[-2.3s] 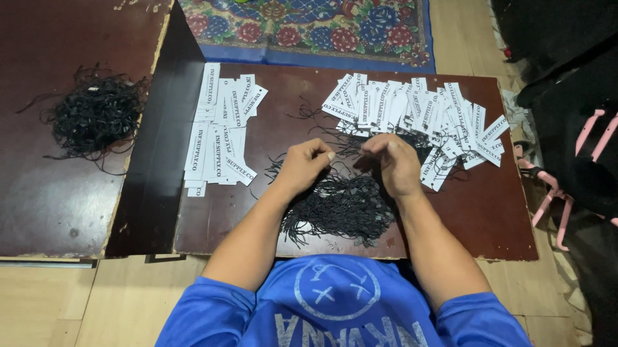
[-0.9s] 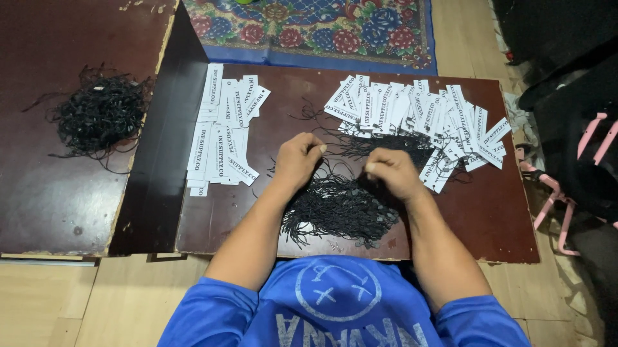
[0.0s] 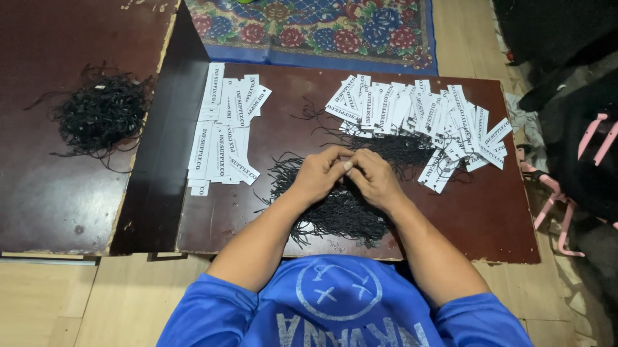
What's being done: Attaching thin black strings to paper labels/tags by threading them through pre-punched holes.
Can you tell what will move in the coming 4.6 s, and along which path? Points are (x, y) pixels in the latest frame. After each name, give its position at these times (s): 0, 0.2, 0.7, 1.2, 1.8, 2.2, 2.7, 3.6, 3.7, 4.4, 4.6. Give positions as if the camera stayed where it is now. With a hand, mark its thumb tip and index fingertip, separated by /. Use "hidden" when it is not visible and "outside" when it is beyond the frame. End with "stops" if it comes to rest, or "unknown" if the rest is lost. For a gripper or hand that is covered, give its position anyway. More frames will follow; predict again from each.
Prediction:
white printed paper tag: hidden hidden hidden hidden hidden hidden hidden (299, 130) (309, 144) (314, 157) (317, 157)
left hand: (349, 164)/(354, 156) (340, 156)/(344, 156) (342, 161)/(341, 165) (342, 163)/(341, 166) (258, 129)/(246, 121) (244, 120)/(226, 119) (224, 116)/(224, 125) (297, 133)/(298, 126) (305, 136)/(306, 141) (315, 138)/(323, 134) (317, 140)/(327, 134)

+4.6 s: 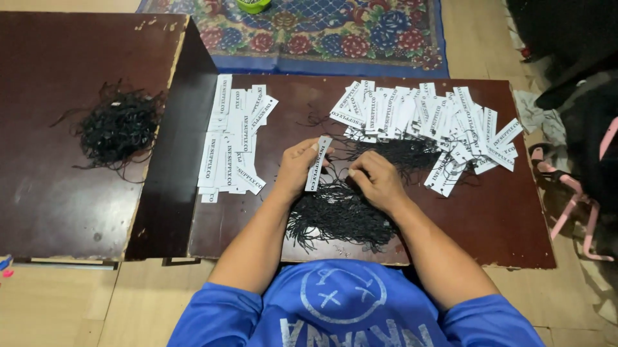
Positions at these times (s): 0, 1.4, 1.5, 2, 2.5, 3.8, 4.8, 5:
white printed paper tag: (318, 164) (335, 184) (335, 183) (336, 190) (335, 194) (344, 197) stops
left hand: (317, 147)/(327, 141) (343, 173)/(348, 160) (344, 173)/(349, 161) (340, 167)/(348, 164) (341, 169)/(344, 169) (340, 168)/(341, 172) stops

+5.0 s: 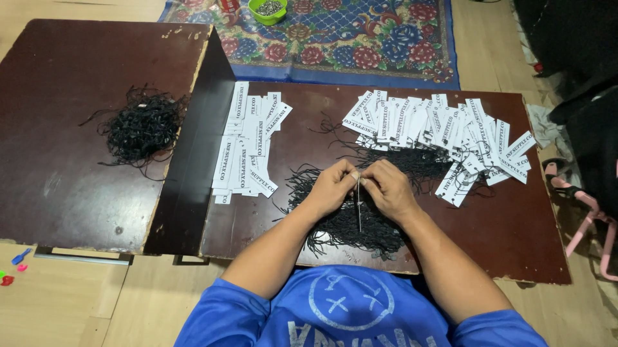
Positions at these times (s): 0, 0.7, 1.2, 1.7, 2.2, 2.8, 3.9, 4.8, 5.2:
white printed paper tag: (359, 203) (360, 204) (360, 203) (358, 204) (358, 203) (346, 191) (358, 157) (371, 143) (382, 132)
left hand: (355, 174)/(357, 179) (356, 175)/(357, 179) (356, 175)/(357, 180) (355, 173)/(356, 179) (356, 174)/(357, 179) (347, 167)/(350, 170) (355, 172)/(356, 165) (349, 167)/(345, 172) (336, 158)/(336, 163)
right hand: (361, 178)/(362, 180) (360, 178)/(362, 179) (361, 178)/(362, 179) (360, 180)/(360, 178) (362, 179)/(356, 172) (369, 175)/(368, 174) (369, 169)/(371, 170) (383, 161)/(382, 161) (394, 155)/(393, 155)

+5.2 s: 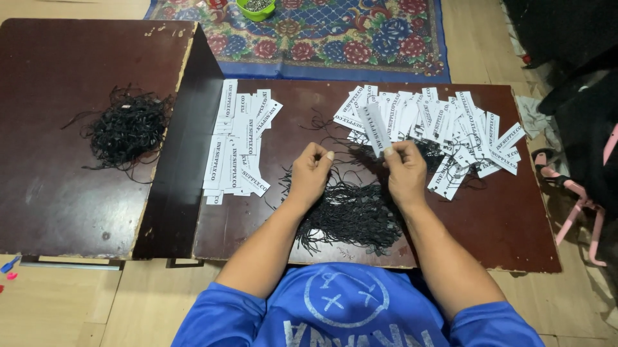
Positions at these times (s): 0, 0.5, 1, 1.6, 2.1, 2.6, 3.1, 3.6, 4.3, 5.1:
white printed paper tag: (374, 128) (406, 111) (405, 120) stops
left hand: (329, 155)/(328, 161) (322, 251)/(331, 245) (324, 181)/(330, 181) (342, 168)/(343, 165) (355, 178)/(351, 177) (349, 174)/(351, 169) (348, 176)/(354, 162) (350, 178)/(349, 174) (349, 178)/(346, 176) (358, 181)/(356, 170)
right hand: (387, 151)/(386, 151) (404, 145)/(406, 137) (396, 144)/(405, 131) (361, 178)/(366, 177) (364, 179)/(368, 179) (368, 171)/(371, 168) (363, 175)/(367, 177) (365, 181)/(370, 181) (368, 181)/(375, 179) (361, 173)/(359, 171)

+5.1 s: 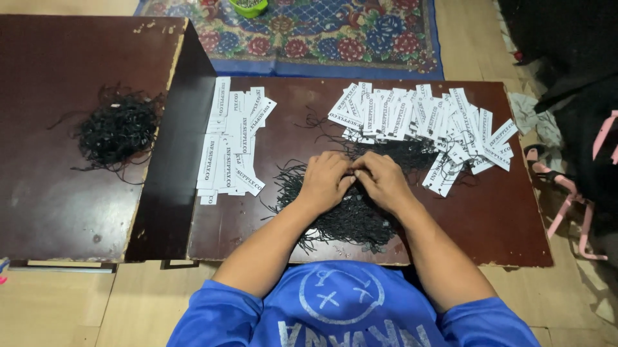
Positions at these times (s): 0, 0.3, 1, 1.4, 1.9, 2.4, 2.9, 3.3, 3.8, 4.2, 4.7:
thin black string: (351, 172) (357, 165) (352, 172) (355, 174) (354, 172) (363, 161) (355, 157) (348, 171) (349, 171) (350, 171) (351, 165)
left hand: (353, 179)/(351, 167) (345, 166)/(341, 167) (350, 171)/(350, 172) (351, 172)/(350, 172) (352, 169)/(350, 168) (335, 156)/(336, 158) (337, 157)/(339, 153) (346, 171)/(347, 156) (347, 170)/(348, 162) (346, 169)/(346, 173) (340, 165)/(339, 167)
right hand: (356, 171)/(354, 169) (369, 162)/(364, 160) (354, 172)/(349, 175) (361, 164)/(356, 172) (359, 170)/(356, 177) (407, 151)/(396, 157) (374, 156)/(368, 152) (349, 179)/(346, 170) (354, 172)/(351, 174) (354, 171)/(351, 172) (362, 165)/(359, 160)

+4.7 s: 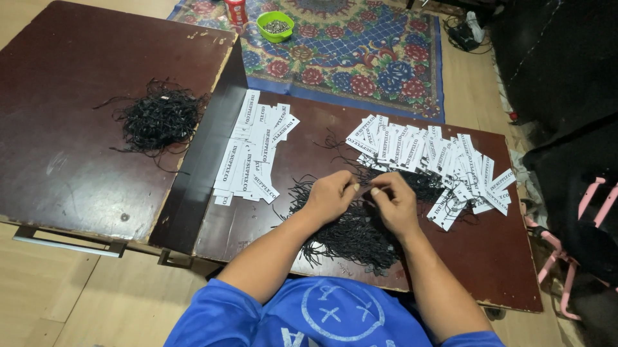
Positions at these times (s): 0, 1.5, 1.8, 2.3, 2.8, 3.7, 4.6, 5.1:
white printed paper tag: hidden hidden hidden hidden (240, 133) (306, 150) (356, 196) (354, 196)
thin black string: (365, 187) (356, 197) (357, 196) (359, 197) (361, 197) (360, 196) (378, 183) (371, 185)
left hand: (354, 186)/(353, 188) (269, 155)/(252, 150) (269, 156)/(246, 150) (258, 152)/(249, 155) (246, 148)/(244, 148) (307, 156)/(306, 147) (362, 182)/(371, 177) (365, 184)/(368, 175)
right hand: (375, 188)/(373, 184) (360, 193)/(362, 196) (361, 194)/(363, 196) (363, 195)/(364, 197) (366, 194)/(366, 196) (366, 193)/(364, 195) (379, 181)/(378, 184) (373, 184)/(373, 188)

